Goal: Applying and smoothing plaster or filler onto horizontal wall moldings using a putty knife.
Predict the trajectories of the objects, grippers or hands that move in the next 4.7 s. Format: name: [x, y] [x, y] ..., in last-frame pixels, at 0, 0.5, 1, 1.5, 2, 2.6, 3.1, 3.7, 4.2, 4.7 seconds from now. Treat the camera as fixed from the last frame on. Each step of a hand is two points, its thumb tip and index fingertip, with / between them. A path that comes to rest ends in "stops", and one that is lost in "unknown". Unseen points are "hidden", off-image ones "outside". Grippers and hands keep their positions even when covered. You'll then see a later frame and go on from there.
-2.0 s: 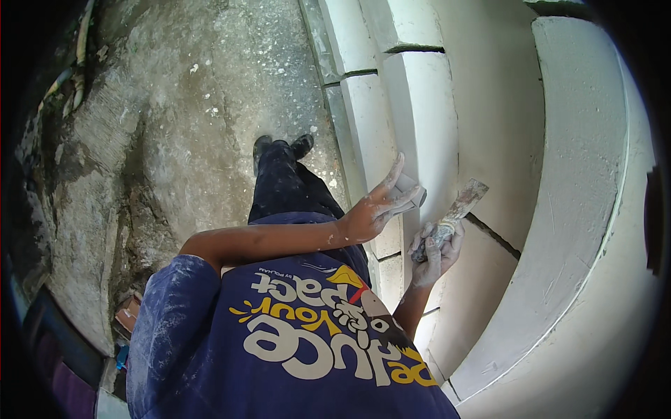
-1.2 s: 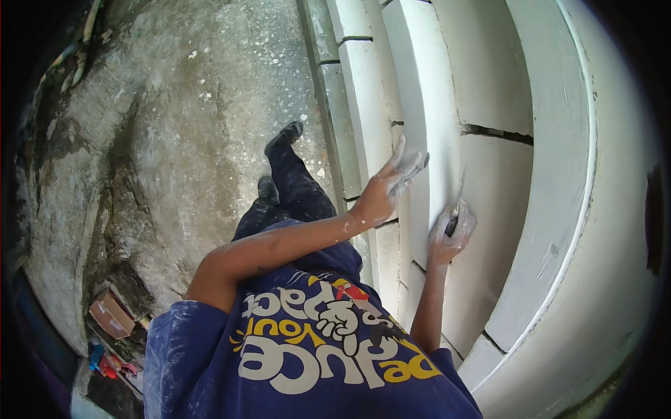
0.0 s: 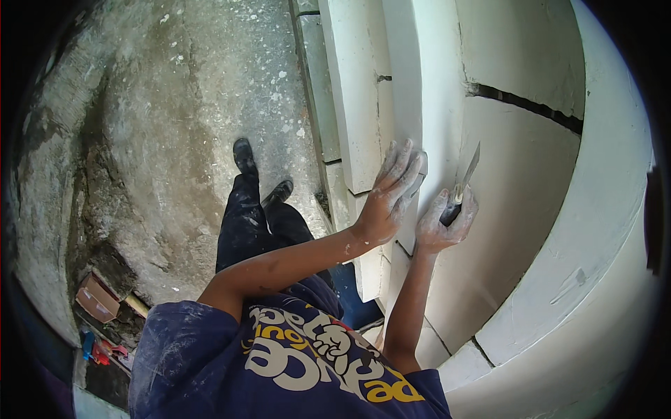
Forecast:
metal putty knife: [459, 193] [460, 194] [461, 197] [459, 192] [457, 199] [458, 202] [462, 194] [455, 188] [462, 184] [450, 165]
folded sandpaper: [419, 170] [419, 167] [411, 183] [408, 42] [431, 91] [426, 169] [421, 14] [420, 137] [409, 214] [394, 132]
left hand: [408, 191]/[421, 157] [418, 183]/[415, 141] [418, 200]/[407, 154] [443, 60]/[406, 9] [452, 104]/[421, 52] [444, 199]/[438, 152] [447, 34]/outside outside [418, 224]/[394, 186] [405, 141]/[397, 128]
right hand: [447, 192]/[465, 185] [445, 196]/[463, 187] [447, 197]/[465, 189] [446, 194]/[465, 185] [444, 199]/[464, 191] [446, 201]/[461, 193] [450, 193]/[469, 187] [443, 190]/[459, 179] [448, 190]/[465, 178] [441, 177]/[454, 163]

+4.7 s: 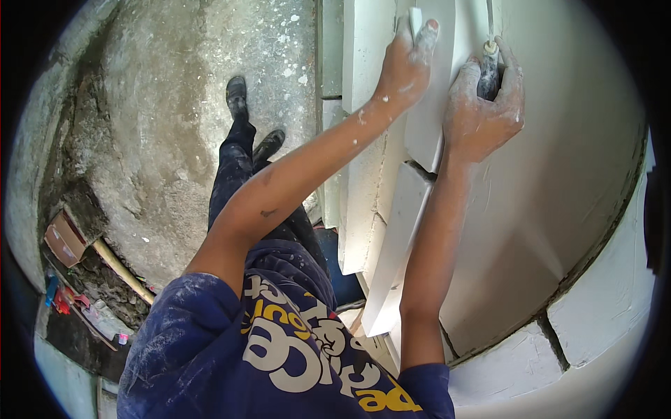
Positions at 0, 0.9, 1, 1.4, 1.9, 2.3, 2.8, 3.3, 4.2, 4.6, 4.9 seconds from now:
metal putty knife: [491, 48] [496, 62] [498, 64] [528, 67] [539, 74] [533, 80] [492, 91] [487, 116] [484, 105] [488, 80] [478, 123]
folded sandpaper: [416, 23] [427, 117] [427, 128] [426, 173] [438, 135] [447, 101] hidden [450, 2] [431, 40] outside [445, 40]
left hand: [430, 26]/[420, 27] outside [435, 8]/outside [423, 205]/[427, 158] [464, 16]/outside [445, 135]/[452, 88] unknown
right hand: [479, 64]/[496, 46] [488, 59]/[505, 36] [490, 60]/[506, 37] [505, 70]/[519, 55] [510, 76]/[525, 65] [502, 80]/[526, 72] [477, 94]/[503, 80] [470, 114]/[491, 107] [470, 105]/[491, 96] [472, 83]/[496, 70] [457, 124]/[486, 112]

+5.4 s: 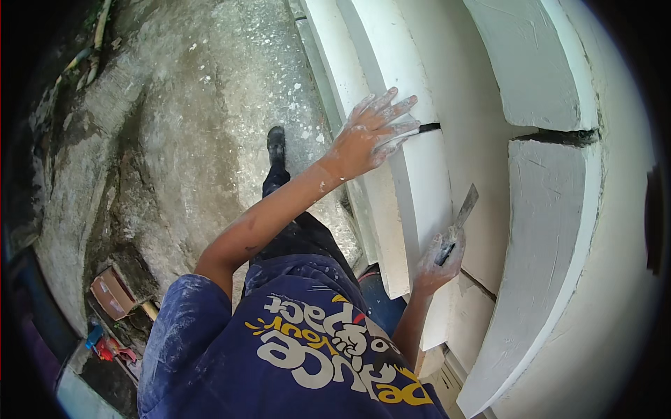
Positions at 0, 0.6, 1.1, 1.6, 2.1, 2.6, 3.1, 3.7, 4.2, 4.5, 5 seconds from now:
metal putty knife: [456, 228] [432, 182] [364, 128] [363, 66] [329, 42] [347, 10] outside outside outside outside outside
folded sandpaper: [399, 126] [315, 162] [316, 145] [353, 94] [328, 62] [396, 90] [394, 64] [369, 15] [391, 104] [362, 14] [385, 95]
left hand: [395, 144]/[418, 125] [321, 166]/[321, 152] [303, 120]/[311, 104] [361, 79]/[370, 89] [332, 69]/[349, 62] [348, 16]/[344, 24] outside outside outside outside outside
right hand: [442, 235]/[456, 227] [427, 199]/[439, 178] [365, 152]/[375, 125] [363, 123]/[375, 102] [291, 86]/[342, 39] [379, 78]/[417, 97] [392, 47]/[415, 77] outside/[383, 15] [385, 69]/[405, 90] outside/[374, 8] [378, 59]/[397, 81]

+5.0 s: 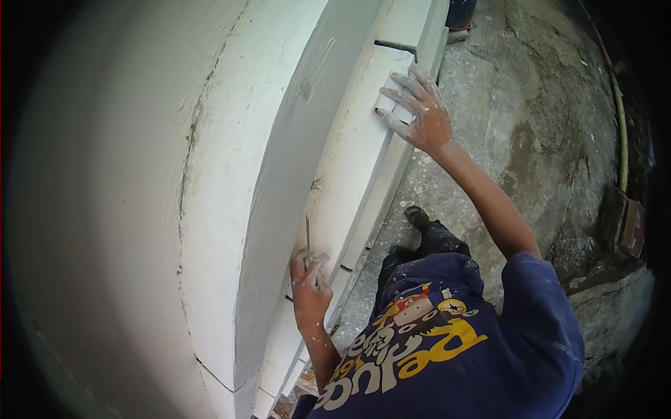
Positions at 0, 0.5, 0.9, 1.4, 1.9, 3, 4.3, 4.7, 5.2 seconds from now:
metal putty knife: [308, 257] [317, 246] [316, 250] stops
folded sandpaper: [396, 98] [368, 170] [374, 173] [400, 85] [362, 151] [380, 126] [411, 56] [408, 38] [411, 43]
left hand: [320, 276]/[324, 258] [316, 271]/[315, 249] [316, 268]/[306, 255] stops
right hand: [378, 130]/[378, 104] [365, 186]/[359, 156] [371, 176]/[363, 152] [396, 121]/[377, 99] [385, 149]/[356, 127] [400, 131]/[365, 107] [408, 60]/[411, 55] [407, 46]/[415, 49] [409, 49]/[413, 47]

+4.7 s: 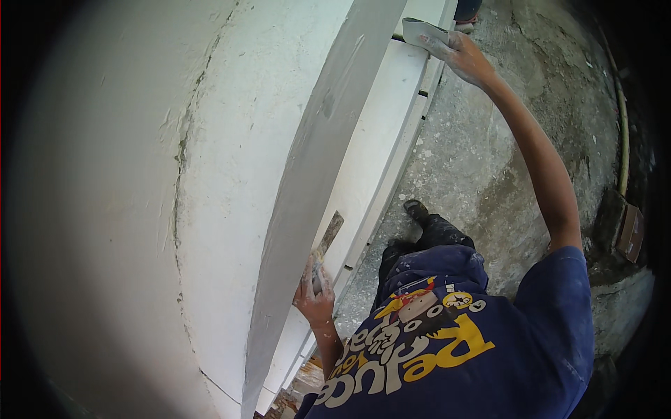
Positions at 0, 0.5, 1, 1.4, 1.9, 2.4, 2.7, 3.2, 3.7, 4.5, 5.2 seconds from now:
metal putty knife: [321, 250] [320, 254] [320, 255] [321, 259] [319, 257] [325, 261] [326, 261] [325, 256] [327, 262] [309, 295] [311, 292]
folded sandpaper: [423, 34] [425, 39] [423, 31] [428, 34] [419, 28] [426, 36] [418, 61] [400, 89] [348, 199] [347, 218] [387, 146]
left hand: [320, 270]/[312, 260] [318, 272]/[309, 261] [319, 273]/[309, 262] [317, 275]/[308, 262] [318, 276]/[308, 263] [319, 276]/[309, 262] [320, 276]/[309, 261] [322, 274]/[311, 260] [325, 276]/[317, 262] [305, 309]/[296, 299] [305, 311]/[298, 303]
right hand: [422, 42]/[428, 44] [423, 45]/[426, 42] [435, 42]/[435, 36] [436, 46]/[433, 37] [429, 41]/[427, 31] [429, 45]/[424, 32] [421, 63]/[405, 40] [403, 100]/[377, 73] [358, 224]/[334, 192] [341, 228]/[332, 203] [366, 181]/[359, 155]

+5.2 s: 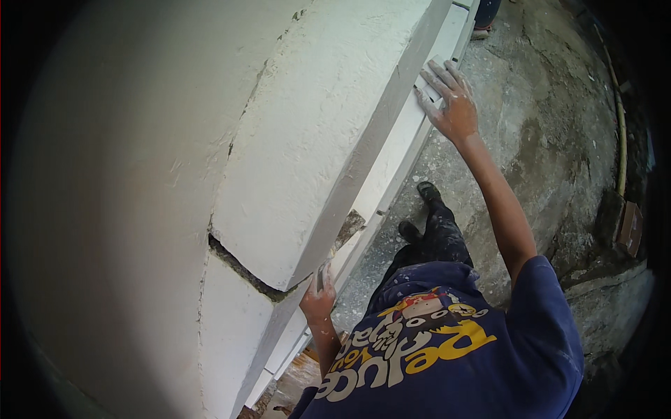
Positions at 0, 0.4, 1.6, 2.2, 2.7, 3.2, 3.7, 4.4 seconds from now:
metal putty knife: [335, 247] [311, 298] [312, 303] [309, 302] [310, 303] [309, 298] [308, 297] [310, 286]
folded sandpaper: [432, 88] [420, 116] [415, 132] [389, 173] [414, 127] [395, 159] [409, 130] [383, 173]
left hand: [326, 270]/[320, 259] [312, 295]/[305, 288] [313, 294]/[308, 288] [312, 294]/[307, 286] [311, 296]/[306, 288] [310, 295]/[303, 287] stops
right hand: [409, 120]/[405, 94] [405, 138]/[396, 111] [396, 146]/[391, 116] [389, 173]/[378, 151] [409, 133]/[397, 113] [380, 174]/[368, 145] [388, 158]/[386, 124] [358, 198]/[356, 178]

